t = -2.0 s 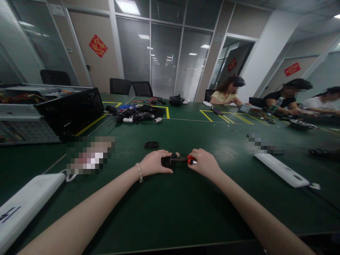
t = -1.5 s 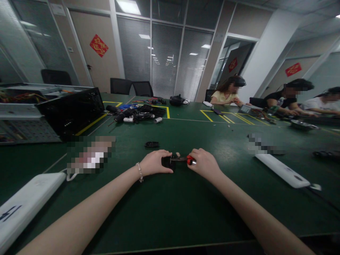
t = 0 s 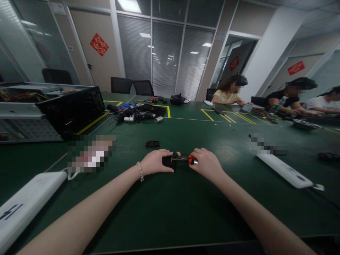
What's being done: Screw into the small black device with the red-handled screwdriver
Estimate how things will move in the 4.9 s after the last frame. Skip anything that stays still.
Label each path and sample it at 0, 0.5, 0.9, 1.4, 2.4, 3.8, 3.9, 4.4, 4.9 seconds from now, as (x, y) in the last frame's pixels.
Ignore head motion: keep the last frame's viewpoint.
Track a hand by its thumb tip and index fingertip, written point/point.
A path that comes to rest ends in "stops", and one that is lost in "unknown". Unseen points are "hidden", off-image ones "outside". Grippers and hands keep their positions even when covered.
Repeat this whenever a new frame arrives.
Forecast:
red-handled pliers: (191, 160) (191, 160) (191, 160) (199, 153) (199, 149) stops
black mouse-like device: (169, 161) (169, 162) (169, 162) (170, 161) (169, 161) (171, 144) stops
right hand: (192, 163)/(192, 159) (191, 163)/(192, 161) (191, 163)/(192, 161) (198, 156)/(199, 156) (196, 153)/(199, 147) (196, 155)/(196, 146) stops

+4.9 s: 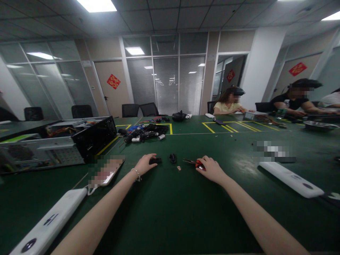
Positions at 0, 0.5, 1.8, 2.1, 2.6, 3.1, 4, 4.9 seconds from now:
red-handled pliers: (197, 164) (198, 164) (199, 165) (198, 164) (202, 153) (207, 157) (203, 157) (190, 168)
flat black plastic shell: (156, 161) (165, 171) (170, 171) stops
left hand: (156, 164)/(156, 155) (166, 176)/(168, 164) (172, 177)/(173, 167) (171, 177)/(173, 167) (172, 177)/(174, 168) (172, 177)/(174, 168) stops
right hand: (197, 168)/(197, 161) (197, 168)/(197, 160) (210, 150)/(199, 148) (199, 170)/(202, 159) (204, 155)/(202, 154) (204, 155)/(199, 153) (197, 160)/(196, 155) (197, 168)/(190, 164)

